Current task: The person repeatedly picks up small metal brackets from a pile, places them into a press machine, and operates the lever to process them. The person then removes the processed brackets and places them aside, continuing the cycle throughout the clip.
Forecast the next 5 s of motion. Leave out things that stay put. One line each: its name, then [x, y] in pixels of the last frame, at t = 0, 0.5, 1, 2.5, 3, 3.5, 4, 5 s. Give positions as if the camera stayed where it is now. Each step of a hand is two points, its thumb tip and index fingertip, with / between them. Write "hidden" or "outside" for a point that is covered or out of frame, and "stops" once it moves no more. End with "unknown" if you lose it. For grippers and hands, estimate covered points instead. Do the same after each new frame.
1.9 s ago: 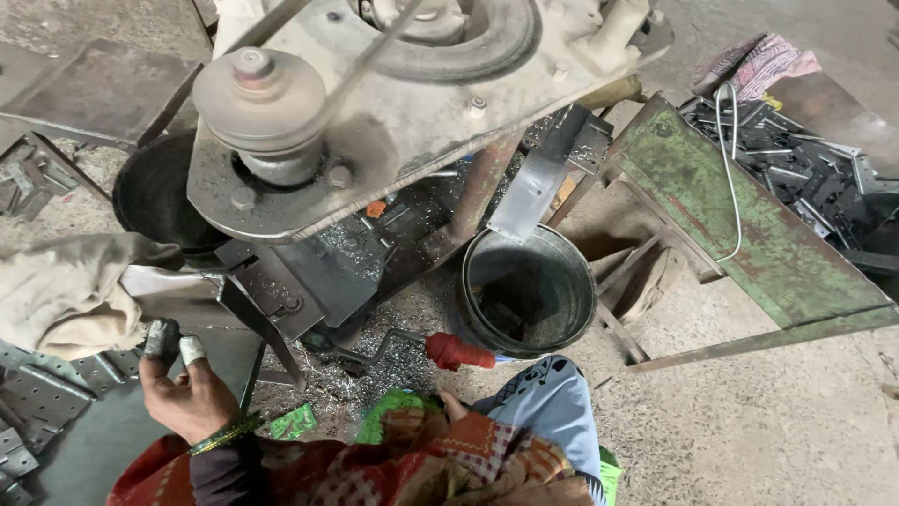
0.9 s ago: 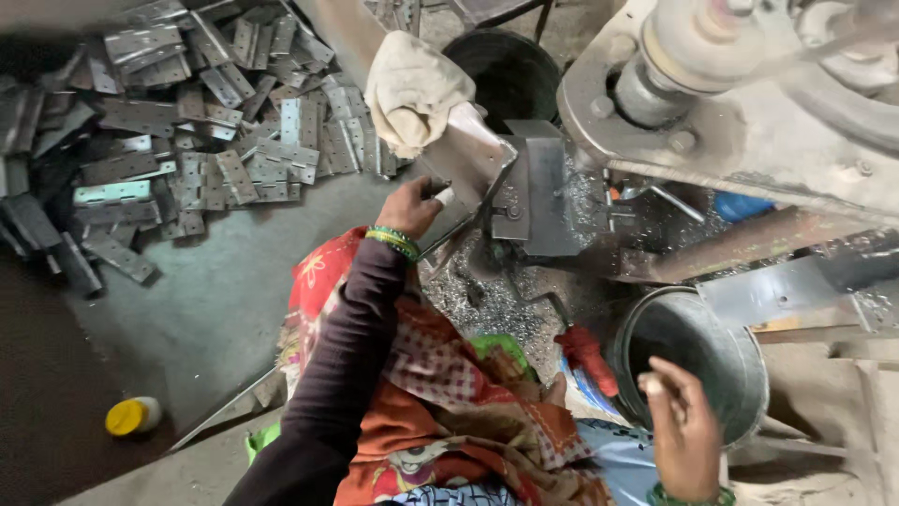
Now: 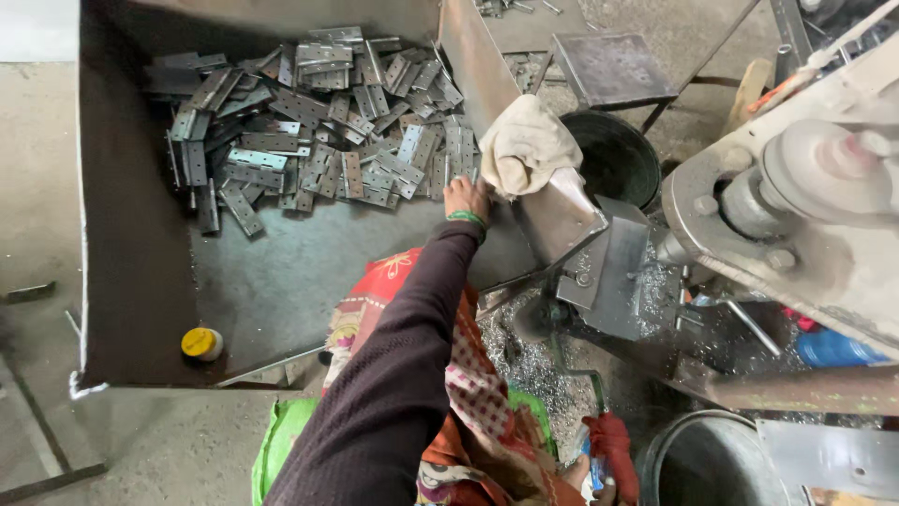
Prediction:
press lever with red cloth grip: [610, 443] [610, 443] [610, 443] [610, 443] [610, 443] [621, 421] [622, 418] [617, 425]
steel hinge bracket: [459, 152] [456, 208] [453, 227] [556, 285] [604, 299] [602, 288] [605, 286] [609, 261]
left hand: [486, 184]/[482, 176] [458, 203]/[453, 205] [466, 211]/[455, 190] [545, 293]/[573, 286] [599, 330]/[602, 292] [593, 307]/[597, 283] [588, 307]/[599, 281] [597, 281]/[606, 260]
right hand: [587, 422]/[598, 412] [587, 412]/[594, 402] [583, 417]/[586, 410] [572, 477]/[573, 467] [620, 471]/[638, 471] [594, 430]/[630, 426] [599, 439]/[637, 426] [594, 433]/[627, 424]

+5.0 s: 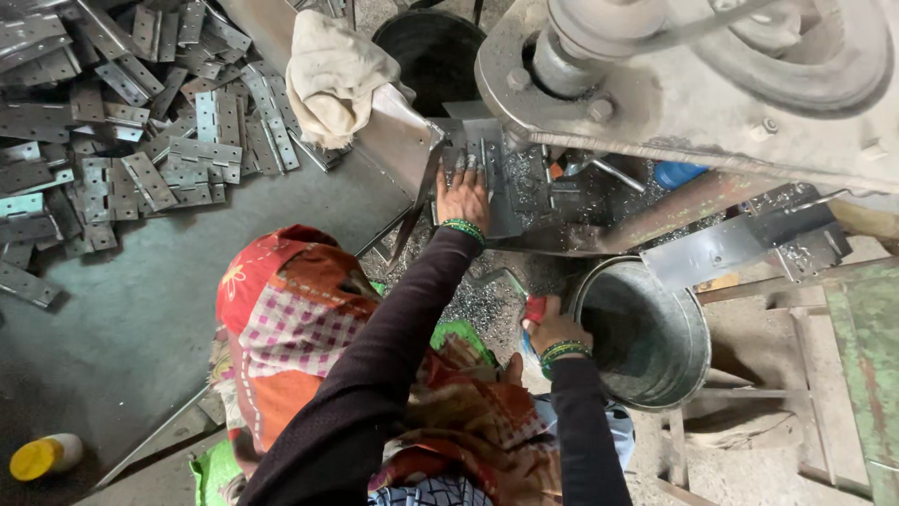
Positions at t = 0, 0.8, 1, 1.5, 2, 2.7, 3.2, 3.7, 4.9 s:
press lever with red cloth grip: [537, 309] [541, 301] [522, 324] [533, 299] [517, 313] [532, 300] [539, 298] [534, 313] [537, 306]
steel hinge bracket: [482, 163] [484, 155] [485, 152] [485, 197] stops
left hand: [478, 187]/[479, 163] [482, 179]/[482, 154] [481, 176]/[482, 151] [496, 238]/[476, 195] [491, 206]/[487, 188] [480, 219]/[475, 190] [487, 226]/[480, 197] [503, 224]/[481, 192] [481, 216]/[478, 194]
right hand: [527, 320]/[550, 300] [541, 325]/[560, 299] [523, 338]/[543, 306] [526, 318]/[548, 289] [507, 327]/[531, 300] [525, 321]/[550, 300] stops

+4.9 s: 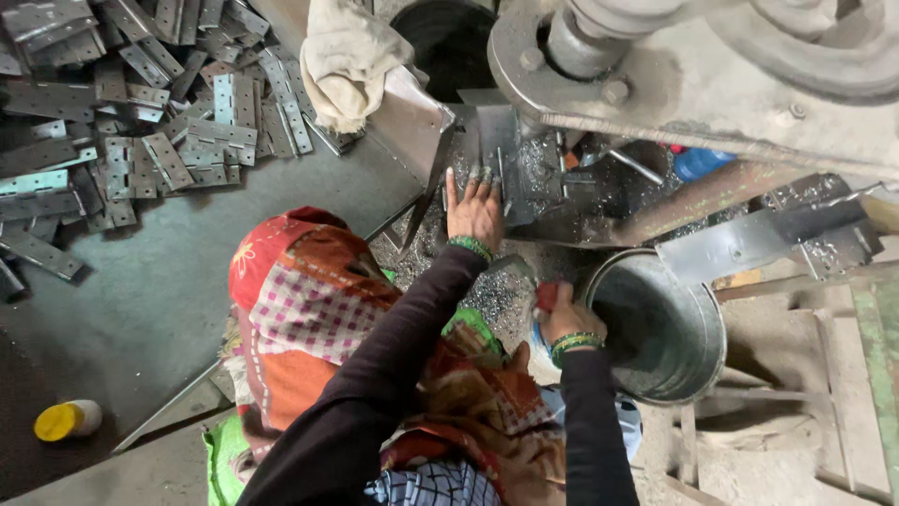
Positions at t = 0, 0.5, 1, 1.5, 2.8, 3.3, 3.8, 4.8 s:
press lever with red cloth grip: [548, 295] [538, 307] [533, 310] [531, 310] [510, 300] [497, 288] [516, 310] [542, 305]
steel hinge bracket: [499, 177] [501, 163] [498, 155] [496, 138] hidden hidden hidden hidden
steel hinge bracket: [221, 141] [221, 141] [221, 141] [221, 141] hidden hidden hidden [249, 149]
left hand: [493, 203]/[491, 181] [492, 194]/[492, 168] [488, 187]/[493, 158] [490, 168]/[493, 145] [474, 184]/[464, 148] [362, 172]/[370, 134] unknown
right hand: [538, 311]/[564, 289] [530, 319]/[557, 293] [525, 327]/[549, 300] [526, 323]/[552, 297] [500, 308]/[527, 291] [489, 301]/[515, 286] [511, 322]/[534, 304] [540, 315]/[562, 298]

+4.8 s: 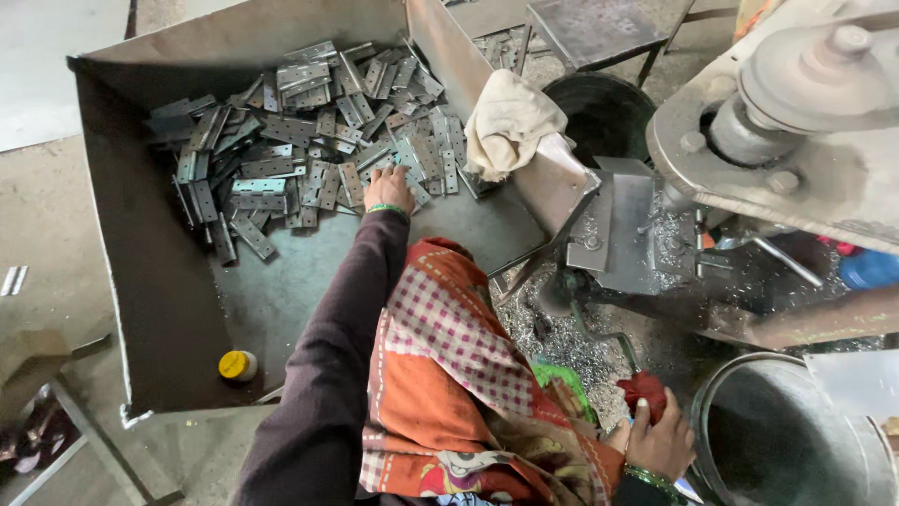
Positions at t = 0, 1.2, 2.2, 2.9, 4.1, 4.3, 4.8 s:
steel hinge bracket: [403, 186] [433, 222] hidden [481, 230] [607, 246] [626, 254] [624, 249]
left hand: [412, 191]/[407, 167] [427, 221]/[418, 190] [497, 251]/[500, 224] [469, 199]/[469, 197] [592, 263]/[607, 247] [618, 303]/[635, 274] [621, 277]/[620, 245]

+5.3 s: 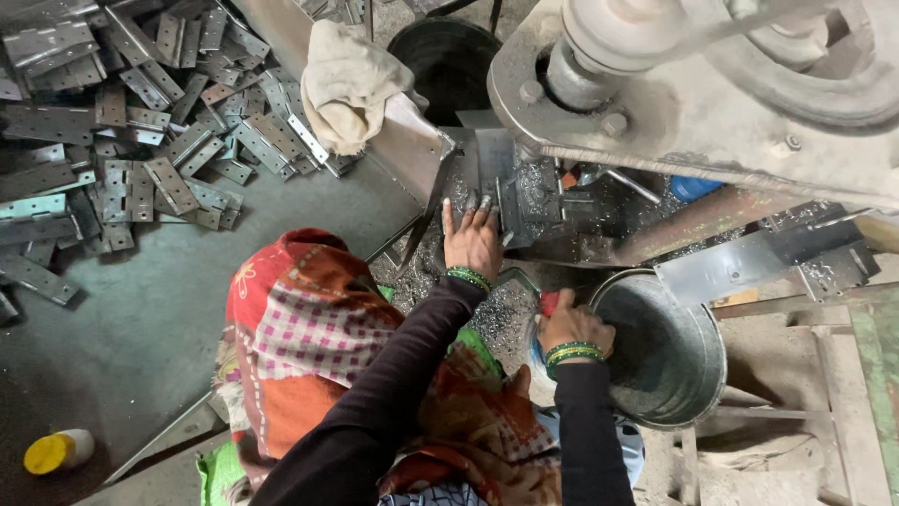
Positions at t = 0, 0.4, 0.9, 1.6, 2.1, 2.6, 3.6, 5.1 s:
press lever with red cloth grip: [551, 305] [541, 327] [535, 330] [548, 320] [540, 328] [537, 321] [538, 325] [546, 325]
steel hinge bracket: [497, 205] [500, 204] [500, 189] [496, 169] [494, 160] [509, 242] [496, 204] [500, 172]
left hand: [494, 234]/[492, 207] [492, 233]/[493, 204] [490, 213]/[493, 185] [491, 191]/[492, 168] [494, 181]/[496, 152] [490, 259]/[501, 236] [495, 228]/[488, 193] [495, 193]/[495, 167]
right hand: [540, 323]/[567, 308] [534, 344]/[560, 314] [529, 344]/[556, 317] [547, 340]/[565, 307] [538, 348]/[556, 314] [533, 339]/[555, 308] [533, 344]/[557, 314] [545, 344]/[565, 310]

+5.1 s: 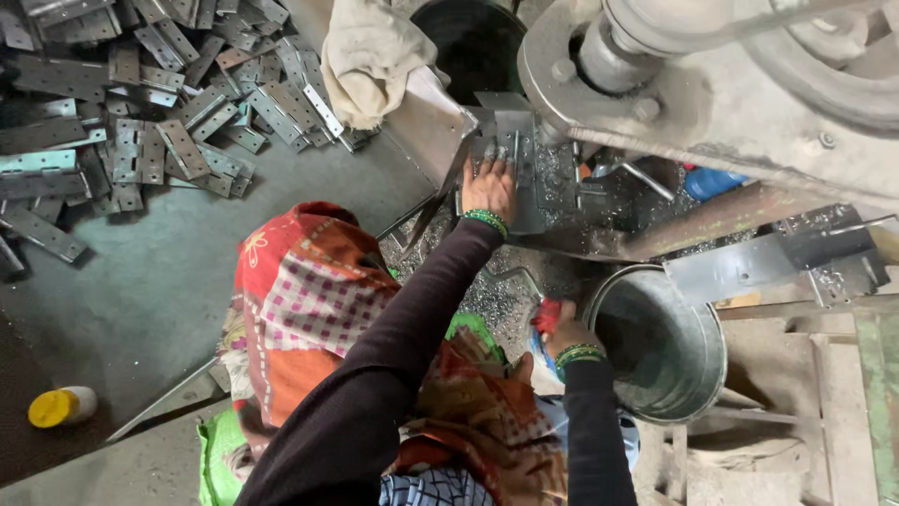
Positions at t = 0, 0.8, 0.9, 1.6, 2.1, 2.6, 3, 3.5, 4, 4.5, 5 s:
steel hinge bracket: [514, 157] [512, 108] [501, 83] hidden hidden hidden hidden hidden hidden hidden hidden
steel hinge bracket: [285, 112] [285, 112] [285, 112] [281, 112] [291, 123] [350, 182] [388, 188] [514, 206] [514, 189] [514, 195] [514, 187]
shiny steel hinge bracket: [320, 112] [320, 112] [320, 112] [320, 112] [326, 126] [347, 160] [370, 201] stops
left hand: [507, 178]/[509, 152] [516, 183]/[517, 149] [520, 185]/[518, 147] [308, 105]/[264, 73] [317, 113]/[310, 108] [362, 160]/[358, 154] [403, 193]/[395, 175] [508, 237]/[524, 220] [520, 212]/[507, 184] [506, 218]/[508, 190] [505, 218]/[506, 189]

